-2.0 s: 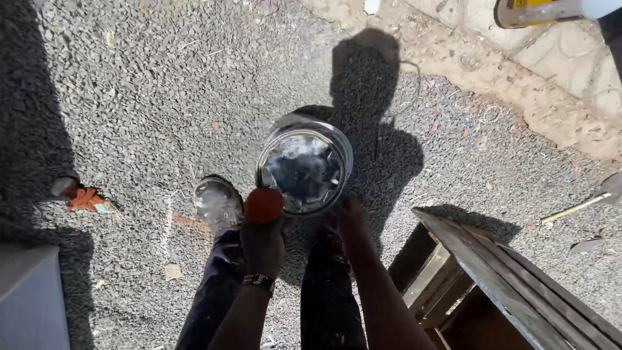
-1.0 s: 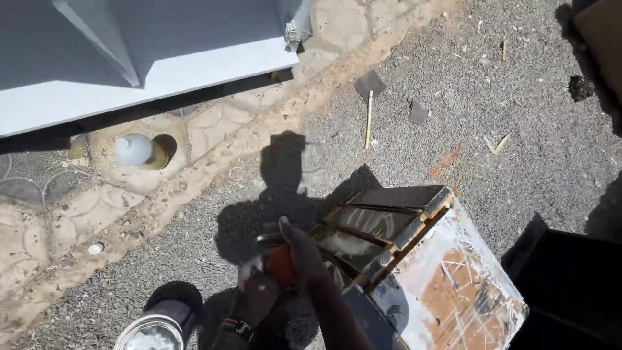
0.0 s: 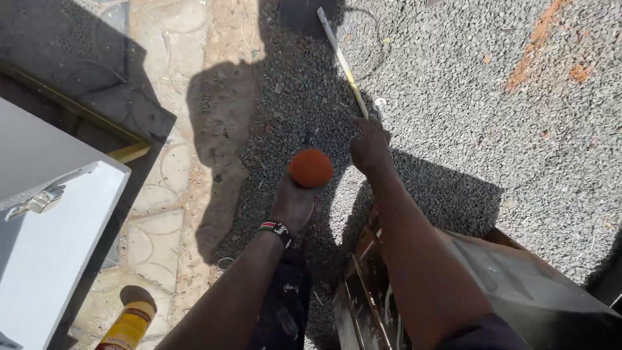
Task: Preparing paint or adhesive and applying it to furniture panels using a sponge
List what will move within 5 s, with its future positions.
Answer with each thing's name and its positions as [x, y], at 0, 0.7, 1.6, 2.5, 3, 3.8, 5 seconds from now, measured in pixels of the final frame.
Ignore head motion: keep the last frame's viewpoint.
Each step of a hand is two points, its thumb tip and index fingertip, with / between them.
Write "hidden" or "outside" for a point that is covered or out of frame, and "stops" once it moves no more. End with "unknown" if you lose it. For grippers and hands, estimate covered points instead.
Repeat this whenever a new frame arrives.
orange sponge: [310, 168] [250, 248] outside outside outside outside outside
pale yellow stirring stick: [344, 64] [324, 207] outside outside outside outside outside
left hand: [325, 191]/[314, 169] [275, 241]/[278, 238] outside outside outside outside outside
right hand: [355, 138]/[354, 118] [350, 212]/[342, 203] outside outside outside outside outside

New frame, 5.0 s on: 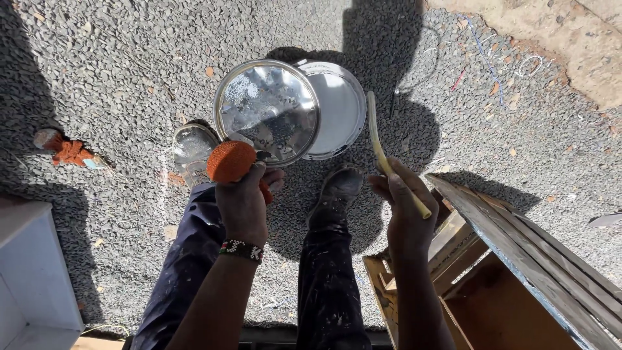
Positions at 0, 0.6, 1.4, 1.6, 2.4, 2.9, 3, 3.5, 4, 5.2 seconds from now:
orange sponge: [231, 162] [222, 165] [238, 167] [223, 168] [193, 176] [197, 174] [198, 174] [198, 174] [197, 175] [193, 177]
shiny round metal lid: [266, 113] [253, 115] [272, 126] [256, 118] [212, 116] [216, 119] [217, 119] [215, 119] [212, 118] [204, 119]
pale yellow stirring stick: [384, 160] [427, 156] [404, 160] [407, 156] [336, 125] [315, 124] [334, 107] [337, 121] [320, 128] [330, 130]
left hand: [263, 165]/[259, 160] [256, 167]/[252, 166] [266, 171]/[261, 174] [254, 171]/[248, 173] [226, 177]/[228, 177] [231, 172]/[232, 173] [231, 173]/[231, 173] [234, 173]/[231, 174] [232, 173]/[230, 172] [228, 174]/[225, 172]
right hand: [393, 176]/[390, 161] [437, 176]/[439, 160] [443, 207]/[437, 196] [450, 198]/[442, 188] [337, 125]/[334, 119] [300, 122]/[292, 113] [322, 95]/[320, 76] [339, 126]/[341, 110] [304, 126]/[295, 115] [332, 138]/[323, 133]

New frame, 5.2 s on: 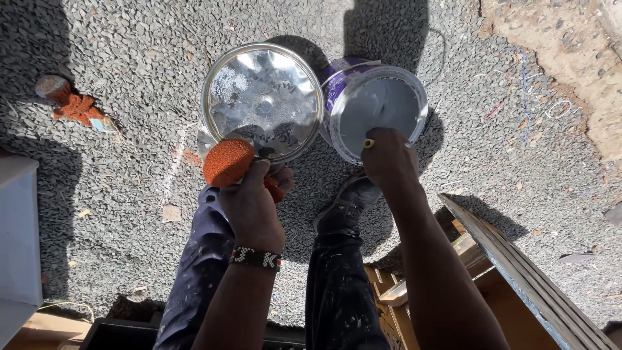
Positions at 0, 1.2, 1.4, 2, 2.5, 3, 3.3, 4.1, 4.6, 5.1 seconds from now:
pale yellow stirring stick: [373, 137] [382, 128] [367, 121] [363, 130] [380, 133] [394, 127] [396, 125] [381, 115] [365, 137] [389, 133]
left hand: [268, 166]/[263, 162] [270, 169]/[268, 177] [273, 167]/[273, 174] [276, 166]/[277, 176] [271, 166]/[266, 173] [271, 165]/[266, 163] [272, 162]/[265, 160] [273, 162]/[269, 160] [271, 164]/[267, 161] [267, 162]/[262, 157]
right hand: [374, 145]/[364, 138] [370, 136]/[396, 110] [367, 114]/[362, 93] [354, 125]/[349, 110] [381, 136]/[379, 124] [395, 134]/[395, 117] [400, 124]/[397, 101] [369, 111]/[365, 91] [358, 141]/[344, 127] [383, 138]/[392, 123]

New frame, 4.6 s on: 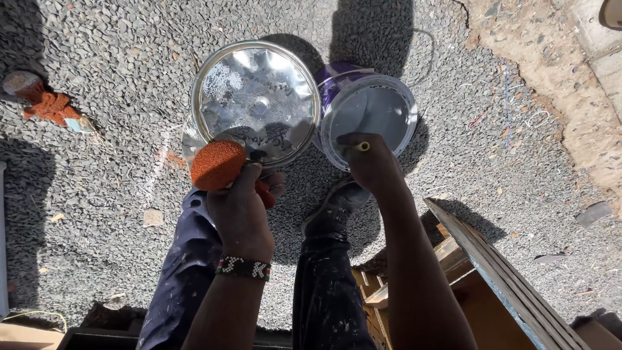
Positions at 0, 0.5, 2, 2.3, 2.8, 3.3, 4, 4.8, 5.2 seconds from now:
orange sponge: [218, 165] [215, 166] [226, 168] [229, 169] [233, 166] [228, 164] [220, 163] [213, 158] [213, 157]
shiny round metal lid: [256, 104] [253, 105] [263, 109] [266, 109] [271, 110] [266, 105] [262, 102] [256, 98] [257, 94]
pale yellow stirring stick: [356, 146] [379, 142] [379, 143] [381, 141] [370, 132] [387, 141] [357, 149] [377, 141] [355, 144]
left hand: [259, 172]/[256, 168] [256, 170]/[251, 165] [263, 174]/[269, 178] [265, 174]/[270, 178] [268, 175]/[268, 180] [264, 169]/[265, 163] [261, 167]/[259, 162] [256, 164]/[251, 158] [256, 164]/[254, 160]
right hand: [348, 149]/[335, 135] [374, 147]/[382, 132] [376, 150]/[382, 135] [376, 152]/[386, 128] [357, 134]/[354, 104] [381, 159]/[391, 129] [356, 150]/[344, 134] [375, 138]/[372, 120] [346, 141]/[335, 116]

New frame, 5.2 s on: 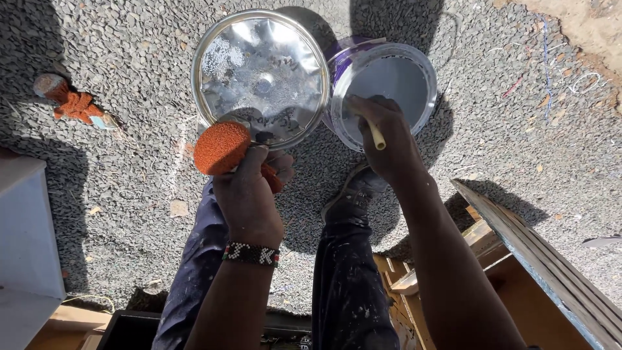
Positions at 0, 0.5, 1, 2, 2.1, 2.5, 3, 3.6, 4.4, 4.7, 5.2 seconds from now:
orange sponge: [222, 148] [218, 151] [229, 148] [245, 141] [245, 141] [243, 140] [248, 145] [214, 145] [231, 137] [241, 134] [246, 128]
shiny round metal lid: [260, 80] [257, 82] [275, 83] [300, 81] [299, 82] [300, 84] [311, 89] [272, 78] [299, 70] [311, 67] [318, 65]
purple paint can: [381, 95] [381, 95] [381, 95] [381, 95] [381, 95] [381, 95] [381, 95] [356, 102] [397, 103] [391, 112] [385, 123]
pale yellow stirring stick: [369, 124] [379, 131] [387, 165] [415, 165] [382, 172] [380, 172] [454, 108] stops
left hand: [265, 152]/[263, 149] [262, 157]/[262, 152] [273, 148]/[266, 148] [279, 151]/[272, 155] [277, 154]/[273, 154] [279, 151]/[276, 146] [297, 143]/[288, 141] [258, 148]/[262, 148] [280, 138]/[283, 135] [286, 135]/[281, 128] [289, 134]/[287, 126]
right hand: [357, 122]/[344, 96] [368, 130]/[359, 116] [386, 175]/[390, 152] [423, 165]/[430, 144] [387, 176]/[388, 158] [398, 180]/[398, 163] [372, 169]/[370, 159] [309, 131]/[313, 122] [373, 163]/[390, 134] [375, 170]/[392, 140] [387, 184]/[400, 143]

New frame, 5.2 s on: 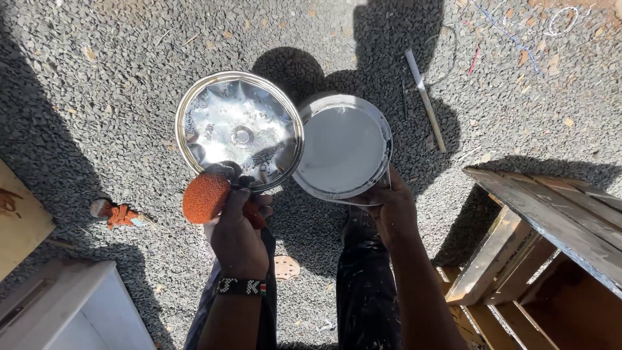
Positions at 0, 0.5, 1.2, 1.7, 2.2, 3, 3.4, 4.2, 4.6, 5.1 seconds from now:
orange sponge: [206, 198] [273, 192] [354, 208] [419, 251] [399, 213] [278, 196] [17, 4] hidden hidden outside
shiny round metal lid: [239, 132] [321, 146] [315, 136] stops
purple paint can: [342, 146] [334, 118] [319, 111] [319, 111] [319, 111] [319, 111] [319, 111] [319, 111] [319, 111] hidden
pale yellow stirring stick: [426, 100] [426, 100] [419, 107] [452, 273] [524, 264] hidden hidden hidden hidden hidden
left hand: [244, 191]/[245, 183] [302, 196]/[296, 195] [372, 227]/[361, 218] [422, 265]/[412, 254] [408, 238]/[391, 215] [212, 222]/[258, 167] unknown
right hand: [369, 200]/[373, 156] [358, 185]/[361, 143] [427, 142]/[425, 142] [418, 272]/[414, 276] [419, 234]/[409, 219] [297, 201]/[313, 171] [186, 90]/[214, 69] unknown

